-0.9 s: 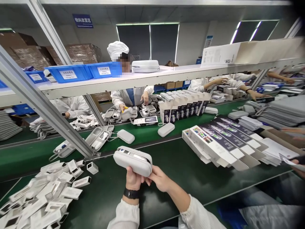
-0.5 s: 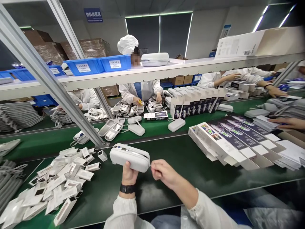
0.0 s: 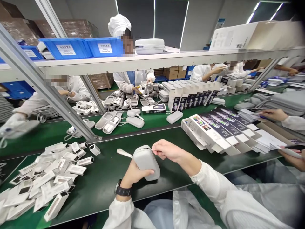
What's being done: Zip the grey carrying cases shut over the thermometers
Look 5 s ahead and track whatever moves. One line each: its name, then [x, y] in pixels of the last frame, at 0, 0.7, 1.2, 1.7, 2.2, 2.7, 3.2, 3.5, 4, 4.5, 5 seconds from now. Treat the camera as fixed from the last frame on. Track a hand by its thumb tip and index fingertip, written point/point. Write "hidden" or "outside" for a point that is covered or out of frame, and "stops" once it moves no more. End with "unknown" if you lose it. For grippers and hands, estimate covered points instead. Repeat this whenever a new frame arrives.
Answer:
grey zip carrying case: [146, 162] [141, 169] [147, 168] [142, 145] [194, 112] stops
grey zip carrying case: [109, 122] [109, 122] [109, 122] [109, 122] [132, 116] [146, 117] [141, 129] [128, 144] [148, 172] [155, 176] [146, 179]
left hand: [152, 172]/[147, 156] [148, 171]/[140, 155] [154, 172]/[154, 161] [149, 153]/[143, 140] [128, 116]/[124, 114] [147, 117]/[145, 116] [142, 135]/[143, 133] [127, 146]/[129, 139] [152, 176]/[146, 169] [154, 185]/[150, 169] [148, 190]/[147, 178]
right hand: [152, 150]/[157, 154] [153, 158]/[160, 164] [151, 162]/[154, 167] [149, 159]/[146, 148] [166, 120]/[168, 122] [154, 133]/[154, 135] [148, 143]/[147, 143] [147, 149]/[148, 158] [152, 155]/[161, 158] [156, 157]/[165, 164] [152, 163]/[160, 166]

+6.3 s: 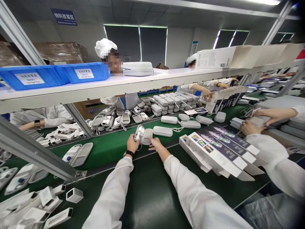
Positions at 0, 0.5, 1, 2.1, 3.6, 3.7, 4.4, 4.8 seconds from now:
grey zip carrying case: [143, 135] [145, 148] hidden outside [184, 131] stops
grey zip carrying case: [77, 155] [77, 155] [77, 155] [77, 155] [123, 141] [127, 140] hidden hidden
left hand: [140, 139]/[138, 136] [146, 147]/[143, 142] unknown
right hand: [150, 138]/[150, 140] [145, 152]/[150, 152] outside outside [128, 142]/[127, 141] [129, 142]/[131, 141] outside outside

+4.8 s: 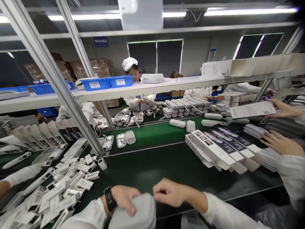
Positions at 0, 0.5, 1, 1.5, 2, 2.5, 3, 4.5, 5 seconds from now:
grey zip carrying case: [136, 213] [151, 172] [147, 159] [158, 130] [189, 122] stops
grey zip carrying case: [126, 139] [126, 139] [126, 139] [126, 139] [135, 136] [143, 152] [138, 157] [141, 159] [155, 175]
left hand: [131, 217]/[140, 211] [149, 162]/[153, 170] [141, 158]/[147, 156] [143, 159]/[144, 157] [149, 155]/[142, 150] [156, 174]/[155, 162] [129, 161]/[136, 154] [143, 170]/[138, 159] [163, 188]/[159, 174]
right hand: [156, 200]/[161, 203] [159, 195]/[162, 197] [159, 175]/[158, 175] [161, 133]/[164, 131] [145, 142]/[146, 144] [151, 162]/[151, 156] [151, 175]/[149, 182] [156, 166]/[161, 172] [157, 167]/[160, 169]

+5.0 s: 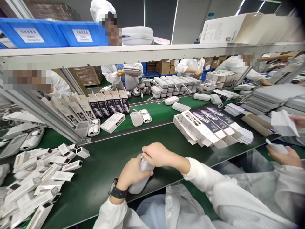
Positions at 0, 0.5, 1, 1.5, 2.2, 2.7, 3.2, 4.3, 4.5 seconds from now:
grey zip carrying case: [142, 174] [157, 103] [181, 103] stops
grey zip carrying case: [141, 117] [141, 117] [145, 104] [124, 136] [116, 153] [115, 155] [125, 165] [128, 148] [122, 123]
grey zip carrying case: [88, 128] [88, 128] [88, 128] [88, 128] [88, 128] [88, 128] [88, 128] [88, 128] [137, 115]
left hand: [151, 171]/[147, 158] [134, 140]/[134, 143] [137, 140]/[137, 143] [133, 140]/[134, 135] [109, 152]/[118, 142] [108, 154]/[119, 145] [139, 169]/[133, 156] [136, 143]/[129, 138] [122, 120]/[122, 121]
right hand: [145, 153]/[148, 155] [160, 110]/[164, 110] [145, 120]/[146, 120] [153, 139]/[152, 139] [137, 157]/[138, 162] [131, 164]/[133, 169] [139, 155]/[145, 161] [144, 134]/[143, 129] [136, 128]/[136, 123]

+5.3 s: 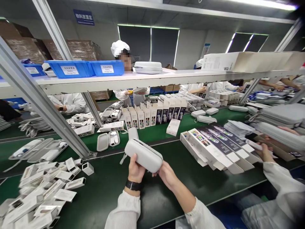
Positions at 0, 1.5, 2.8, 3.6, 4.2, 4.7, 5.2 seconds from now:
grey zip carrying case: [143, 155] [141, 187] [160, 139] hidden hidden [169, 120] [169, 120]
grey zip carrying case: [108, 140] [108, 140] hidden hidden hidden [129, 125] [122, 115]
left hand: [134, 152]/[139, 147] [148, 187]/[145, 173] unknown
right hand: [158, 162]/[154, 164] [155, 166]/[162, 170] [155, 140]/[157, 140] unknown

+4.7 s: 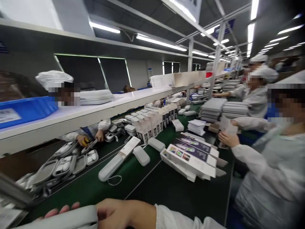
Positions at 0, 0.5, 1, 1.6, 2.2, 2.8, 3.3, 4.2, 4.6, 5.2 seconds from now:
grey zip carrying case: [64, 220] [23, 228] outside hidden hidden [108, 186] [120, 189] stops
right hand: outside [95, 201]/[103, 202] [113, 191]/[124, 195] [112, 179]/[122, 185] [106, 193]/[106, 176] [124, 169]/[125, 168] [75, 227]/[75, 220] outside outside outside

